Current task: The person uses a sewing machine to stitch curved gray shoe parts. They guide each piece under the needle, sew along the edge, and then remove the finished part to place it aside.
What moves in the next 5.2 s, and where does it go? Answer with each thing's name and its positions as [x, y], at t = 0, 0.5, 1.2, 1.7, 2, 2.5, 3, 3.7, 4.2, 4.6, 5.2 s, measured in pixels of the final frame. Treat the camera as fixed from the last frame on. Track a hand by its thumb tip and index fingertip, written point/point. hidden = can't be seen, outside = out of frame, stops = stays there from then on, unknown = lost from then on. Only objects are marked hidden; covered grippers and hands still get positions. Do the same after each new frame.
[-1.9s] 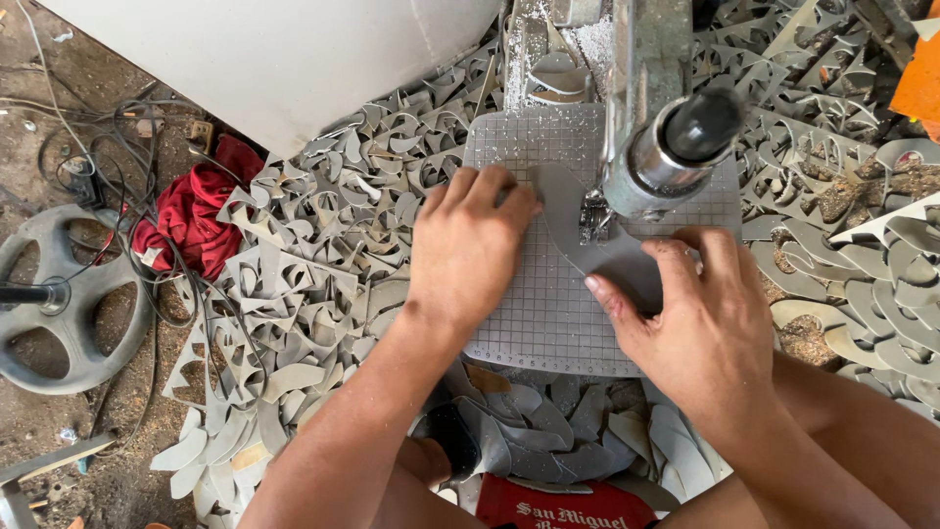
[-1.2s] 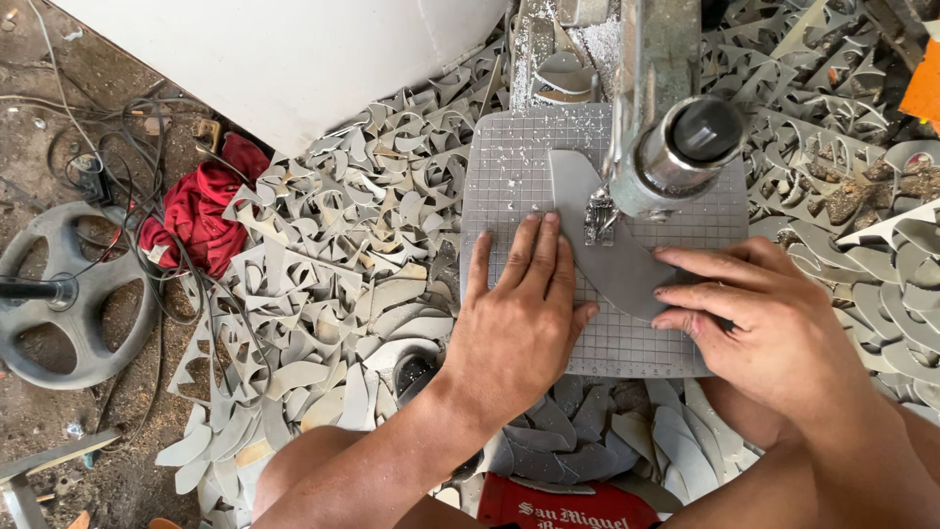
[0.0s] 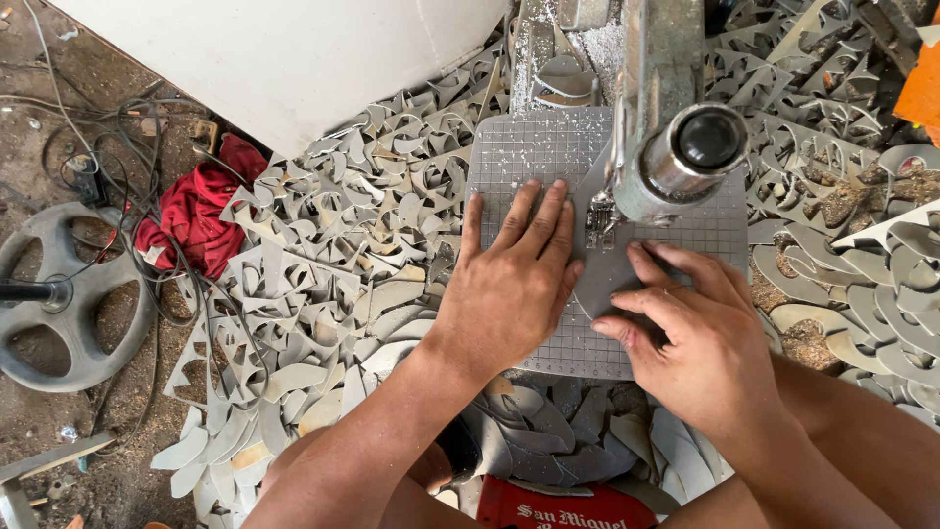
curved gray shoe part: [602, 247] [598, 247] [596, 246] [589, 243] [590, 232] [591, 226] [590, 222] [588, 216] [586, 215] [588, 212] [592, 209]
left hand: [576, 264]/[565, 205] [572, 253]/[568, 195] [570, 235]/[574, 178] [594, 311]/[564, 254] [590, 293]/[568, 243] [578, 279]/[569, 231] [577, 271]/[570, 219] [573, 258]/[571, 206] [572, 253]/[573, 202] [574, 244]/[574, 194] [572, 238]/[573, 189]
right hand: [615, 328]/[615, 304] [593, 317]/[614, 281] [572, 302]/[608, 277] [643, 293]/[650, 228] [631, 287]/[635, 236] [626, 281]/[637, 230] [627, 276]/[637, 227] [626, 271]/[636, 227] [624, 269]/[636, 221] [623, 265]/[638, 219] [630, 260]/[638, 219]

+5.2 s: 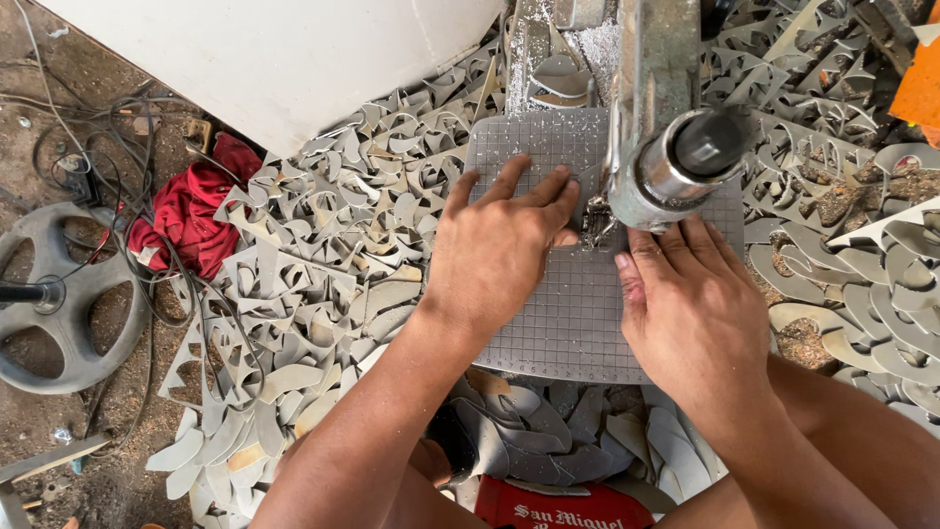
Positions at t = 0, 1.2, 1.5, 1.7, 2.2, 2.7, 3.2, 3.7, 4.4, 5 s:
curved gray shoe part: hidden hidden hidden hidden [591, 467] [588, 303] [586, 274] [586, 270] [587, 262] [590, 262]
left hand: [571, 239]/[572, 190] [452, 208]/[441, 191] [434, 227]/[422, 209] [429, 241]/[417, 223] [462, 243]/[453, 221] [539, 317]/[536, 273] [538, 292]/[528, 237] [543, 285]/[533, 233] [548, 281]/[533, 228] [555, 288]/[531, 233]
right hand: [628, 262]/[636, 220] [684, 416]/[663, 388] [584, 393]/[584, 373] [583, 390]/[581, 372] [652, 458]/[630, 435] [646, 355]/[638, 312] [655, 317]/[632, 290] [655, 305]/[634, 283] [661, 285]/[641, 276] [672, 266]/[651, 259]

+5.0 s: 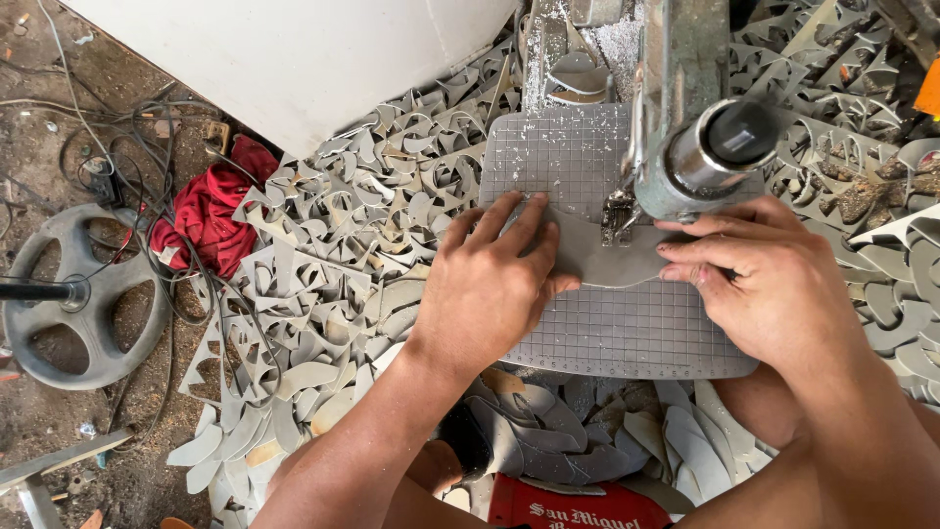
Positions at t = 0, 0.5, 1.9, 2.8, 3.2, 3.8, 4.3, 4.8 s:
curved gray shoe part: [605, 259] [610, 255] [610, 254] [599, 246] [604, 234] [605, 221] [604, 212] [601, 204]
left hand: [571, 285]/[546, 230] [586, 293]/[549, 239] [570, 322]/[562, 259] [568, 323]/[561, 278] [593, 326]/[578, 275] [604, 321]/[578, 272] [625, 314]/[593, 264] [641, 306]/[596, 260]
right hand: [688, 261]/[667, 255] [699, 234]/[681, 223] [658, 256]/[667, 237] [634, 276]/[650, 244] [642, 262]/[650, 232] [644, 247]/[646, 226] [651, 237]/[647, 223] [652, 233]/[653, 215]

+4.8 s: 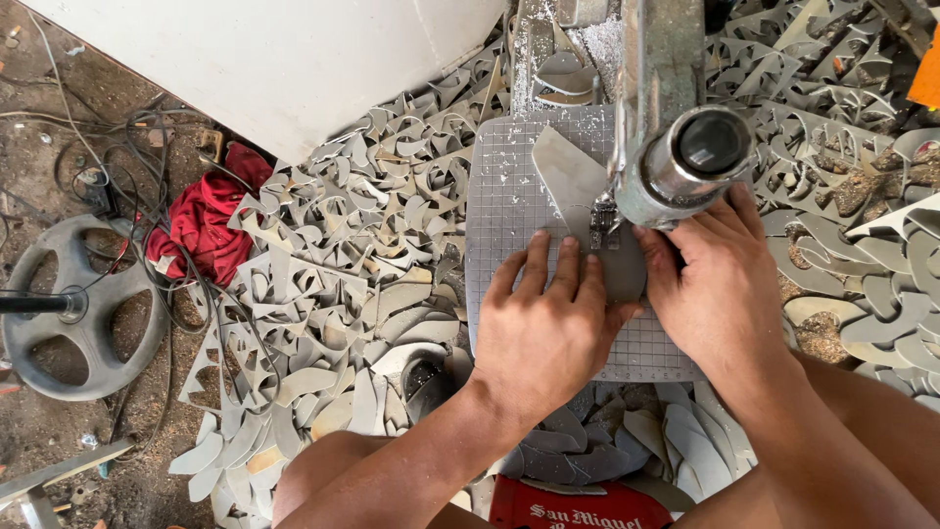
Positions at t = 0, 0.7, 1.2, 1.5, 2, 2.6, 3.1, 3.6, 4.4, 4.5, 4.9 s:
curved gray shoe part: [590, 206] [586, 199] [576, 192] [572, 188] [568, 184] [564, 178] [560, 177] [558, 175] [552, 169] [552, 169] [554, 154]
left hand: [633, 307]/[587, 262] [582, 313]/[573, 252] [577, 302]/[577, 250] [577, 301]/[575, 247] [580, 296]/[577, 244] [579, 286]/[575, 234] [574, 276]/[574, 230] [571, 266]/[571, 225] [562, 258]/[570, 216] [561, 258]/[569, 216] [558, 246]/[575, 196]
right hand: [642, 233]/[644, 216] [612, 307]/[643, 262] [628, 289]/[640, 259] [638, 282]/[641, 257] [652, 272]/[643, 249] [656, 262]/[643, 238] [660, 247]/[644, 227] [651, 244]/[660, 237] [661, 235]/[649, 233] [661, 233]/[641, 227] [661, 223]/[652, 211]

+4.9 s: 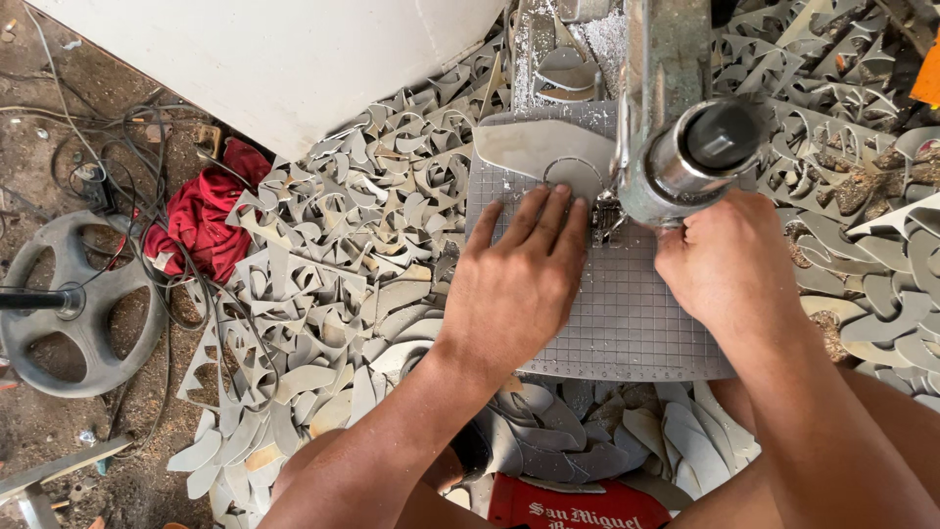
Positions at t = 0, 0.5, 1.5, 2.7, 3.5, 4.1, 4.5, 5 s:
curved gray shoe part: [555, 151] [881, 118] hidden hidden hidden hidden hidden hidden
curved gray shoe part: hidden hidden [579, 465] [597, 272] [601, 257] stops
left hand: [558, 245]/[576, 194] [400, 210]/[381, 119] [469, 253]/[455, 213] [550, 287]/[545, 231] [556, 281]/[541, 228] [571, 293]/[546, 239] [583, 293]/[555, 238] [593, 288]/[565, 239]
right hand: [664, 222]/[655, 210] [843, 197]/[852, 181] [622, 463]/[594, 433] [672, 302]/[654, 285] [674, 272]/[656, 259] [683, 246]/[662, 234] [687, 224]/[661, 207] [686, 203]/[668, 181]

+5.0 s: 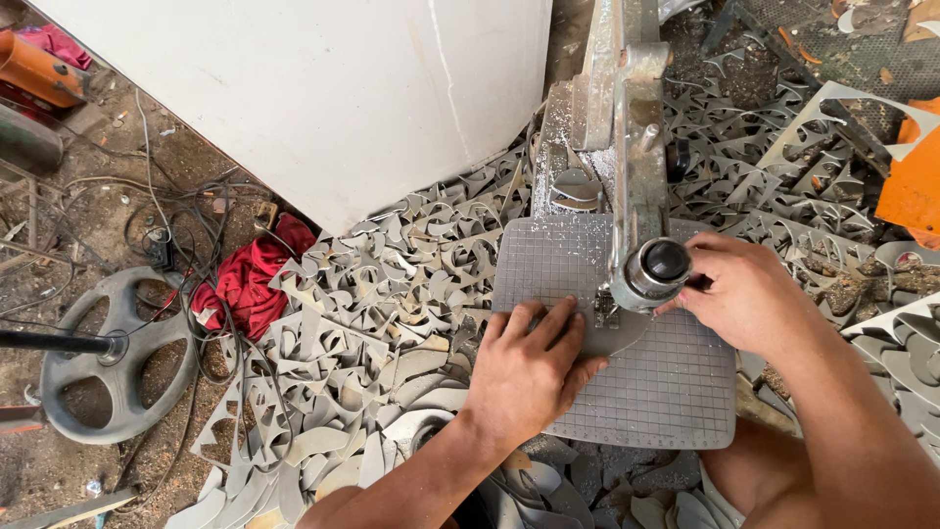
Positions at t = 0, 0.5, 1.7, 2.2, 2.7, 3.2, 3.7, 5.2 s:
curved gray shoe part: [609, 334] [612, 331] [596, 338] [601, 328] [602, 318] [601, 307] [596, 307] [590, 291]
left hand: [598, 363]/[574, 320] [609, 364]/[582, 320] [579, 394]/[576, 343] [597, 396]/[584, 337] [615, 393]/[589, 333] [627, 391]/[593, 331] [595, 412]/[569, 326] [600, 402]/[582, 327]
right hand: [677, 296]/[661, 277] [670, 284]/[666, 259] [623, 359]/[642, 319] [617, 359]/[642, 313] [627, 346]/[642, 313] [632, 339]/[639, 315] [616, 364]/[638, 346] [623, 371]/[629, 343]

